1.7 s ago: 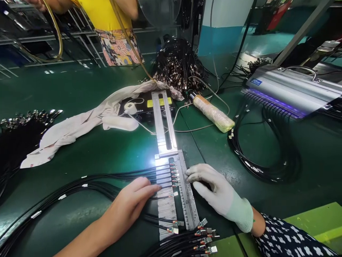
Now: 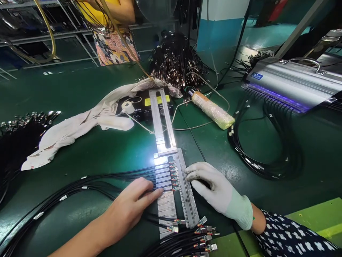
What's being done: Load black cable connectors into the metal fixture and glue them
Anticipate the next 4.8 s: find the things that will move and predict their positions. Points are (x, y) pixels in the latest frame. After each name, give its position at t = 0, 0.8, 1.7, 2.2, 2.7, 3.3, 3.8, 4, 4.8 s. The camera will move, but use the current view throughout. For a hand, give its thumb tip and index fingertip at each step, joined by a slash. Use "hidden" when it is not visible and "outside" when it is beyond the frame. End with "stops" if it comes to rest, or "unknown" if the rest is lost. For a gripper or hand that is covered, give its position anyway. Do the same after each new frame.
black cable with connector: (153, 192) (153, 191) hidden hidden (143, 202) (143, 202) hidden hidden hidden
black cable with connector: (153, 216) (153, 216) hidden hidden hidden (150, 202) stops

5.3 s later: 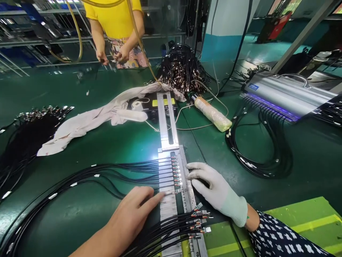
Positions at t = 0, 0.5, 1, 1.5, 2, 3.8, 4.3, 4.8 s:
black cable with connector: hidden hidden hidden hidden hidden hidden (112, 217) (149, 195)
left hand: (149, 205)/(164, 196) (154, 196)/(167, 189) (149, 201)/(164, 192) (152, 209)/(174, 195) (172, 187)/(169, 165) unknown
right hand: (194, 180)/(188, 182) (195, 179)/(188, 180) (194, 178)/(189, 179) (182, 171)/(179, 158) (182, 166)/(179, 155) (181, 155)/(178, 152) (190, 159)/(187, 152) (195, 163)/(190, 157)

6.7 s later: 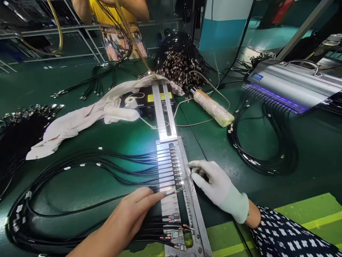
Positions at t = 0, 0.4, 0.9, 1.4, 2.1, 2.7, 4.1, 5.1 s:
black cable with connector: (149, 198) (150, 193) (148, 193) (143, 190) (143, 190) (143, 190) (143, 190) hidden
black cable with connector: hidden hidden (161, 211) (153, 206) (156, 197) (156, 198) (156, 204) (156, 207)
left hand: (149, 204)/(167, 195) (149, 197)/(168, 189) (148, 206)/(166, 192) (151, 212)/(161, 207) (156, 212)/(171, 194) (153, 207)/(167, 195) (152, 222)/(172, 203) (168, 215)/(181, 202)

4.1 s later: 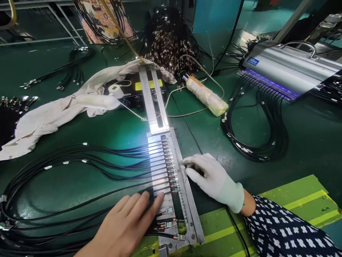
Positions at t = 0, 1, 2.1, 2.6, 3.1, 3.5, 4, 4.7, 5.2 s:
black cable with connector: hidden hidden hidden (149, 218) (146, 221) (148, 212) (148, 205) (148, 203) (146, 205)
left hand: (144, 217)/(164, 196) (161, 207)/(174, 194) (134, 232)/(155, 208) (140, 243)/(148, 219) (143, 232)/(151, 217) (144, 222)/(157, 215) (138, 215)/(160, 202) (142, 222)/(162, 203) (144, 230)/(159, 211)
right hand: (189, 169)/(183, 165) (188, 168)/(182, 166) (190, 179)/(184, 178) (189, 179)/(185, 180) (189, 179)/(184, 179) (189, 178)/(185, 178) (189, 178)/(184, 178) stops

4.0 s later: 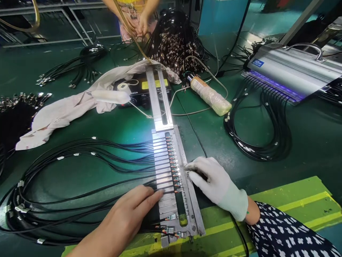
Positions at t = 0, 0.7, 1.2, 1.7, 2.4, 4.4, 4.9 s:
black cable with connector: hidden hidden hidden (151, 218) (152, 209) (154, 200) (152, 206)
left hand: (142, 204)/(162, 193) (145, 211)/(164, 194) (147, 218)/(162, 202) (149, 222)/(156, 222) (150, 215)/(158, 209) (149, 219)/(163, 200) (147, 221)/(164, 207)
right hand: (191, 173)/(186, 172) (191, 173)/(186, 172) (192, 175)/(187, 175) (193, 181)/(189, 183) (193, 180)/(189, 181) (193, 177)/(189, 180) (195, 183)/(190, 186)

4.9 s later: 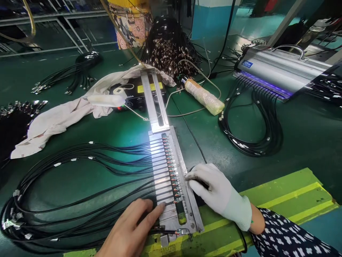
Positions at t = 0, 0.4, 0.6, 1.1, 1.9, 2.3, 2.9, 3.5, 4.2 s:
black cable with connector: (158, 231) (158, 231) (158, 231) (150, 234) (141, 215) (144, 203) (142, 207) (68, 239) (148, 210)
left hand: (146, 222)/(163, 207) (147, 224)/(166, 206) (146, 221)/(165, 205) (142, 234)/(156, 216) (142, 220)/(154, 208) (139, 214)/(156, 202) (138, 219)/(159, 203) (82, 234)/(86, 223) (147, 217)/(164, 206)
right hand: (192, 182)/(188, 184) (191, 180)/(187, 183) (191, 180)/(188, 183) (195, 242)/(187, 193) (193, 208)/(186, 183) (190, 193)/(186, 181) (192, 186)/(186, 182) stops

